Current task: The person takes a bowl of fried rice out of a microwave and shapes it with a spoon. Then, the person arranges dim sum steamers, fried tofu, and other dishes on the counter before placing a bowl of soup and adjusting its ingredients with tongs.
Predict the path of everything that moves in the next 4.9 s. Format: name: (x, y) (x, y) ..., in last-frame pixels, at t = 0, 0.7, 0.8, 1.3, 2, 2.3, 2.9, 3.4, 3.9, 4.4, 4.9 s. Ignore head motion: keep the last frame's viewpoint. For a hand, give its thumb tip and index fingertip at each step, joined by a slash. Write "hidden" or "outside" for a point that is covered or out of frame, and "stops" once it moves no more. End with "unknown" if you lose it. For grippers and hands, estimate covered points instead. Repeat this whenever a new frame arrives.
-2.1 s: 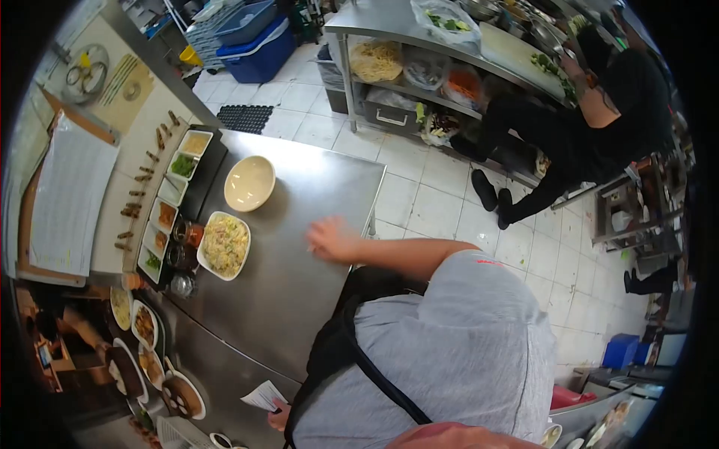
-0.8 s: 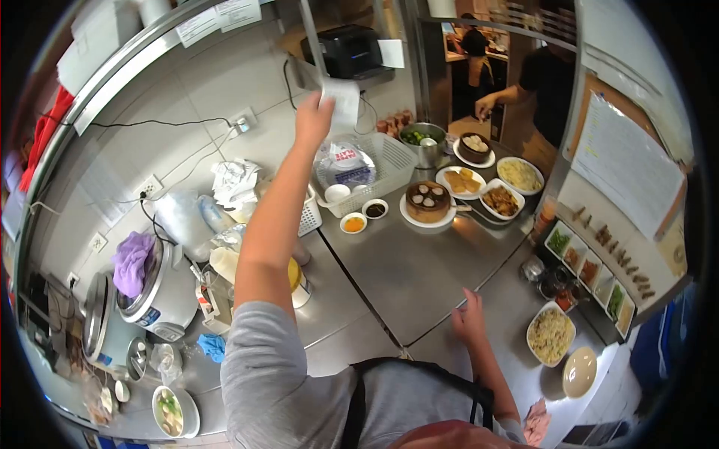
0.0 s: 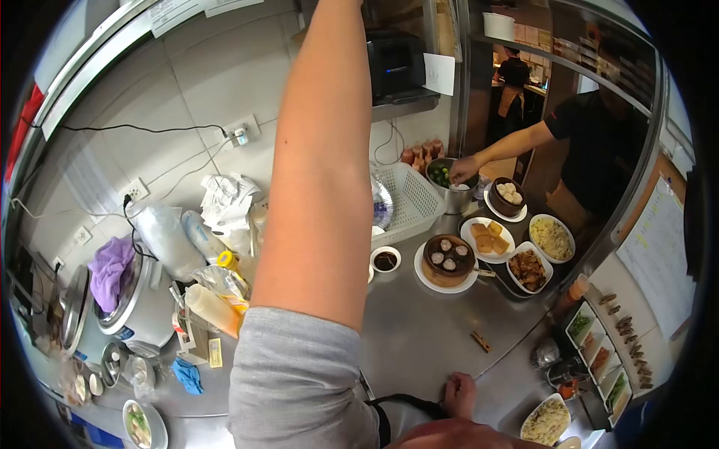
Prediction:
white bowl of soup: (143, 425) (143, 425) (143, 425) (143, 425) (143, 425) (141, 424) (155, 421) (196, 421) (268, 416) (353, 406) (433, 406)
left hand: outside (396, 401)/(401, 398) (374, 411)/(382, 405) (206, 446)/(209, 433) (124, 422)/(138, 422) (122, 423)/(136, 424) (135, 417)/(148, 418) (170, 405)/(186, 405) (225, 398)/(242, 391) (305, 387)/(315, 378) (393, 381)/(395, 375)
right hand: (452, 383)/(455, 379) (450, 379)/(452, 375) (447, 378)/(451, 372) (451, 384)/(455, 374) (192, 440)/(187, 423) (153, 425)/(161, 413) (163, 412)/(173, 407) (214, 422)/(219, 413) (314, 414)/(312, 405) (410, 404)/(400, 395) (486, 410)/(472, 402)

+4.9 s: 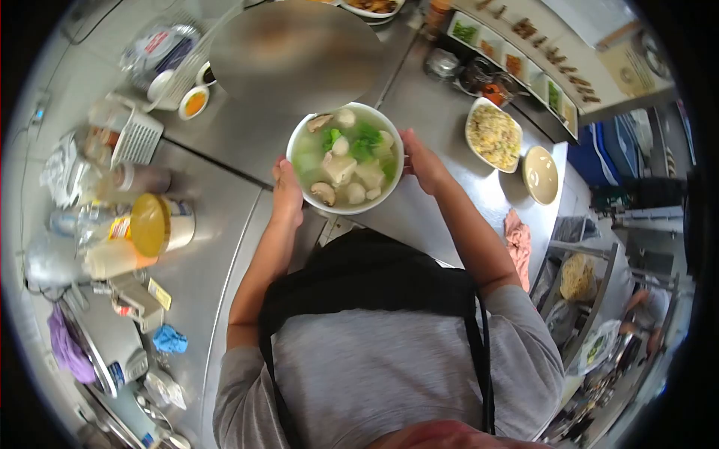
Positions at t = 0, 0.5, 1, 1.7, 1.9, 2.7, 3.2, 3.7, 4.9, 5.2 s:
white bowl of soup: (345, 158) (390, 141) (395, 135) stops
metal tongs: hidden (527, 90) (560, 111) (453, 140) (450, 142) (446, 143) (435, 147) (444, 143) (443, 147) (439, 146)
left hand: (281, 160)/(286, 157) (328, 132)/(332, 133) (301, 141)/(294, 141) (317, 155)/(304, 143) (318, 154)/(305, 142) stops
right hand: (407, 130)/(388, 134) (535, 101)/(539, 97) (571, 118)/(571, 119) (480, 141)/(472, 148) (475, 143)/(471, 151) (472, 143)/(470, 149) (462, 147)/(460, 149) (472, 147)/(466, 144) (468, 158)/(466, 145) (464, 157)/(461, 146)

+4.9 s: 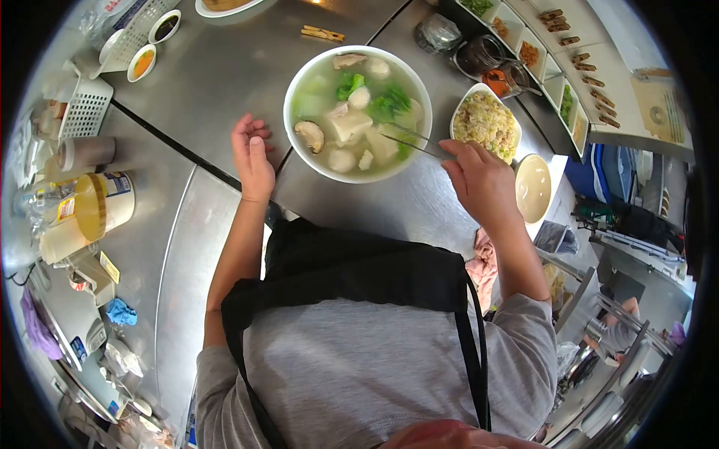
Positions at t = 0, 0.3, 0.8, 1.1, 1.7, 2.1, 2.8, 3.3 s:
metal tongs: (417, 143) (412, 140) (516, 126) (638, 237) (432, 131) (412, 130) (524, 139) (434, 133)
right hand: (447, 164)/(449, 146) (443, 161)/(442, 146) (539, 163)/(539, 152) (627, 254)/(628, 246) (472, 158)/(470, 135) (452, 146)/(445, 135) (538, 169)/(535, 156) (467, 154)/(454, 155)

